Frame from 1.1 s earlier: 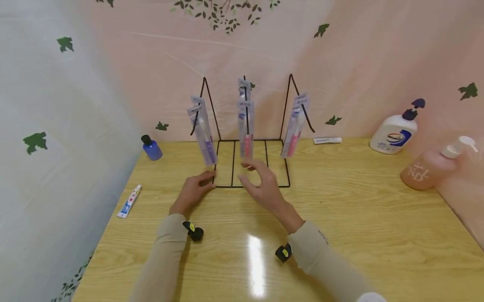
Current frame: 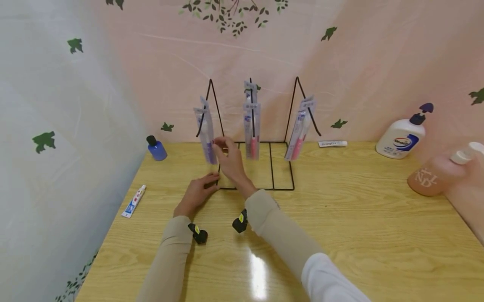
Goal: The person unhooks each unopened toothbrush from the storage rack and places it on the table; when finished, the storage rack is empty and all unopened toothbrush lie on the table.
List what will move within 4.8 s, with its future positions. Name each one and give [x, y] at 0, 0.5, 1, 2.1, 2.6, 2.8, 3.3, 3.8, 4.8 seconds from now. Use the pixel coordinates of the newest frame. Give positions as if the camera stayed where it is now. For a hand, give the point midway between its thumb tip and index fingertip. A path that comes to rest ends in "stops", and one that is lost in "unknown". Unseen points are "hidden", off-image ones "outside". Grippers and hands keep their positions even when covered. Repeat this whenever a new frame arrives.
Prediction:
packaged purple toothbrush: [206, 137] [209, 138] [219, 145] [226, 165] [255, 176] [271, 183] [315, 197] [322, 190] [319, 191]
right hand: [214, 142] [218, 143] [229, 145] [238, 163] [266, 175] [280, 182] [320, 194] [325, 185] [320, 181]

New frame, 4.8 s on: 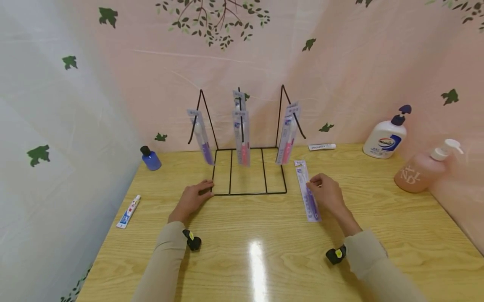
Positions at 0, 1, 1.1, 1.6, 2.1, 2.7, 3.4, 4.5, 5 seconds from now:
packaged purple toothbrush: [201, 137] [201, 137] [201, 137] [200, 137] [201, 145] [209, 156] [213, 171] [263, 184] [303, 192]
right hand: [310, 183] [216, 161] [213, 157] [205, 143] [210, 140] [215, 148] [216, 162] [266, 177] [308, 181]

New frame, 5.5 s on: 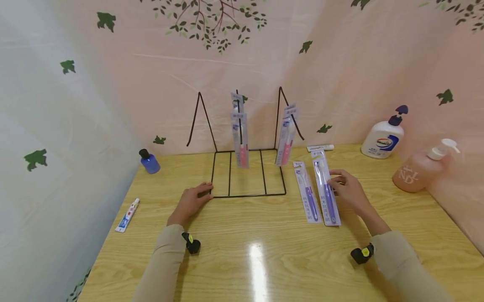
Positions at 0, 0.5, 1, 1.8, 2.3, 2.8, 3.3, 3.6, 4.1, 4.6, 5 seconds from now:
packaged purple toothbrush: [325, 187] [321, 191] [319, 195] stops
packaged pink toothbrush: [240, 140] [240, 140] [240, 140] [240, 140] [240, 142] [243, 154] [251, 172] [254, 181] [277, 189] [327, 195] [346, 192]
right hand: [329, 176] [325, 180] [313, 176] [252, 147] [244, 138] [249, 144] [255, 159] [258, 166] [281, 173] [328, 176] [347, 173]

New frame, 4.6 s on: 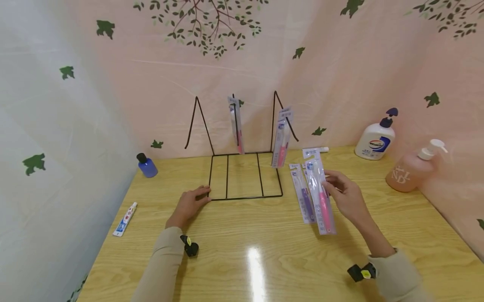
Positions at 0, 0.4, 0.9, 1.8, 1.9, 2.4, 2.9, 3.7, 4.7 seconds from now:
packaged pink toothbrush: [320, 191] [338, 190] [335, 195] [333, 202] stops
packaged pink toothbrush: [237, 125] [237, 125] [237, 125] [237, 125] [237, 125] [237, 125] [237, 126] [238, 132] [246, 160]
right hand: [323, 176] [341, 173] [336, 180] [314, 175] [303, 175] [256, 159] [242, 132] [242, 126] [249, 151]

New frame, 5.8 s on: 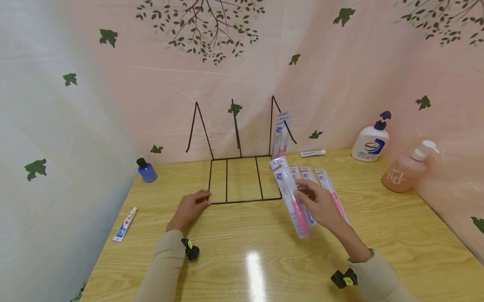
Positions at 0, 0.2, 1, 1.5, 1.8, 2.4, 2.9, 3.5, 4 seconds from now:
packaged pink toothbrush: [291, 197] [318, 199] [352, 199] [349, 200] [352, 197] stops
packaged pink toothbrush: [280, 143] [280, 143] [280, 143] [280, 143] [280, 143] [280, 143] [280, 146] [284, 152] [298, 167]
right hand: [295, 187] [322, 187] [352, 184] [349, 190] [345, 182] [298, 148] [288, 142] [291, 145] [303, 155]

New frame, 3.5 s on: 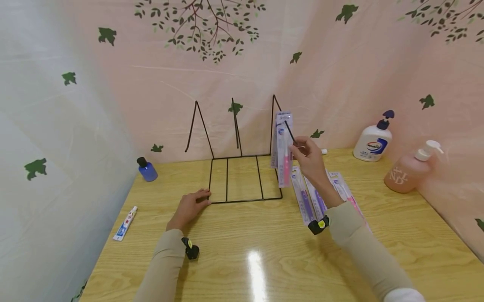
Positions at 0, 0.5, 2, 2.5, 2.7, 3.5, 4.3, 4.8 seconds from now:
packaged pink toothbrush: [284, 152] [298, 168] [378, 209] [371, 209] stops
packaged purple toothbrush: [276, 139] [276, 139] [276, 139] [276, 139] [276, 139] [276, 139] [282, 146] [291, 164]
right hand: [292, 144] [304, 155] [375, 190] [366, 193] [367, 192] [303, 147] [288, 140] [297, 155]

